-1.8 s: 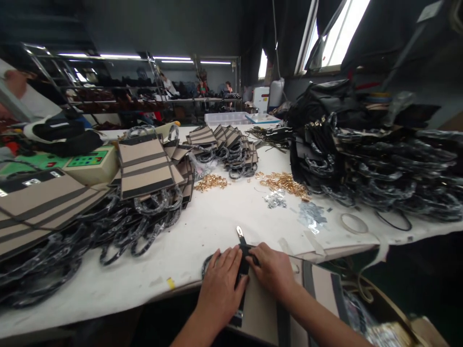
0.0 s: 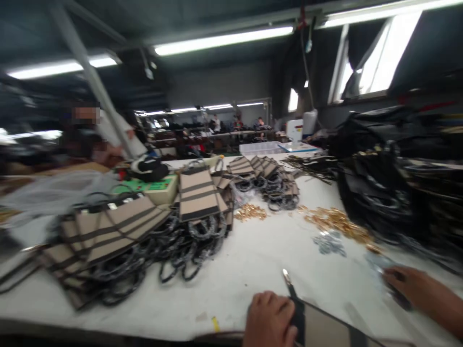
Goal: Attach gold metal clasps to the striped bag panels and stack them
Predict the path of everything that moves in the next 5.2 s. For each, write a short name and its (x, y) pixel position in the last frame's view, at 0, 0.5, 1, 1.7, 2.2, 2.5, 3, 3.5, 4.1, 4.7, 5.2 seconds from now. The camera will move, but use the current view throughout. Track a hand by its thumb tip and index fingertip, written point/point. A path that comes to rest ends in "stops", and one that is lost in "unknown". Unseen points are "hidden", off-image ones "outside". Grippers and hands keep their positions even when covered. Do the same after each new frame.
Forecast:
striped beige and black bag panel with gold clasps: (333, 333) outside outside outside outside outside outside outside outside outside outside
slim metal hand tool: hidden hidden hidden (335, 319) (345, 334) (345, 336) (316, 313) (315, 309) (315, 310) (317, 303) (322, 291)
small silver backing plate: hidden hidden hidden (301, 309) (297, 305) (298, 304) (298, 303) (297, 303) (298, 302) (299, 299) (303, 304)

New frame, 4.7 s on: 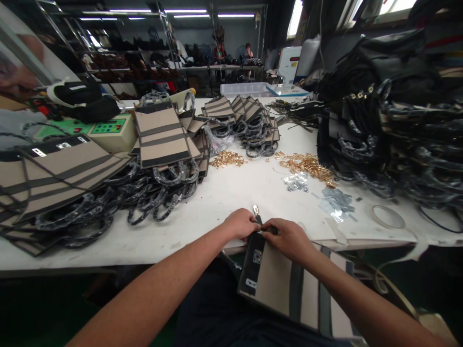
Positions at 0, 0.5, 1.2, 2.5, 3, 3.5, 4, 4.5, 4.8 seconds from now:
striped beige and black bag panel with gold clasps: (297, 283) (293, 282) (288, 282) (287, 283) (289, 286) (291, 282) (304, 289) outside outside
slim metal hand tool: (273, 230) (279, 223) (269, 223) (257, 216) (256, 222) (264, 217) (278, 295) hidden hidden
small silver backing plate: (260, 229) (262, 232) (262, 233) hidden (262, 234) (261, 238) (261, 242) hidden hidden
left hand: (260, 229)/(256, 234) (261, 228)/(257, 231) (260, 229)/(257, 233) (261, 227)/(256, 231) (257, 224)/(256, 230) (257, 224)/(257, 231) (262, 235)/(256, 242) (203, 230)/(226, 230) unknown
right hand: (266, 231)/(264, 231) (291, 195)/(287, 211) (271, 195)/(273, 214) (242, 203)/(252, 221) (255, 201)/(264, 220) (256, 208)/(265, 227) (285, 335)/(262, 294) unknown

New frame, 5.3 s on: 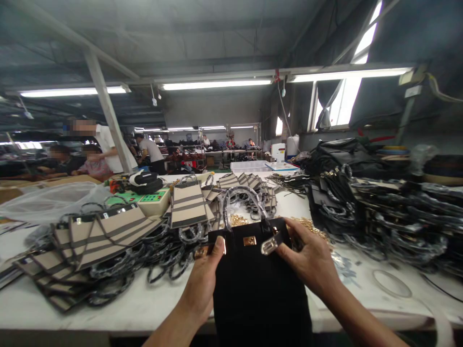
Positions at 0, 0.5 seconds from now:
left hand: (222, 238)/(230, 236) (219, 232)/(238, 230)
right hand: (275, 240)/(278, 223) (289, 230)/(287, 249)

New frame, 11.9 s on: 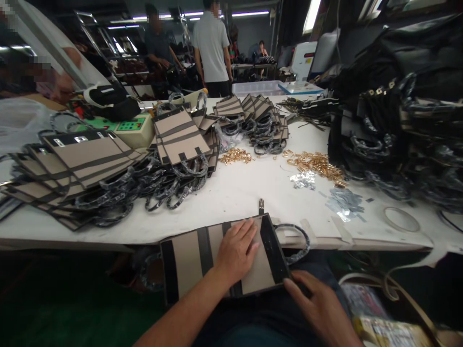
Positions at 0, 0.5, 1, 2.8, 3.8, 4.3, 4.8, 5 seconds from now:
striped beige bag panel with wrapped handles: (221, 258) (218, 259) (218, 255) (216, 253) hidden hidden (210, 240) (205, 252)
right hand: (287, 278)/(286, 284) (269, 228)/(264, 218) (270, 228)/(265, 218) (272, 246)/(271, 248) unknown

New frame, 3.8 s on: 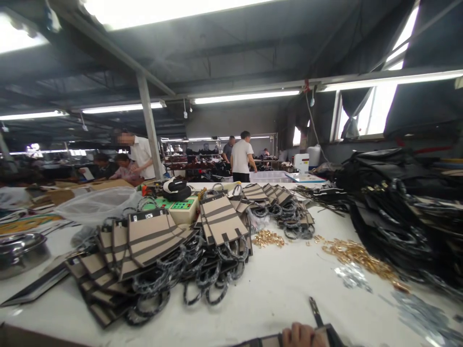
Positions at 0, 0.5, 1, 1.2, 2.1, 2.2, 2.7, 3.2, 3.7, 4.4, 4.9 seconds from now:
slim metal hand tool: hidden hidden hidden hidden hidden hidden (426, 322) (427, 321) (428, 339) outside (403, 343)
small square silver backing plate: hidden hidden hidden hidden hidden hidden hidden (378, 286) (370, 311) outside outside

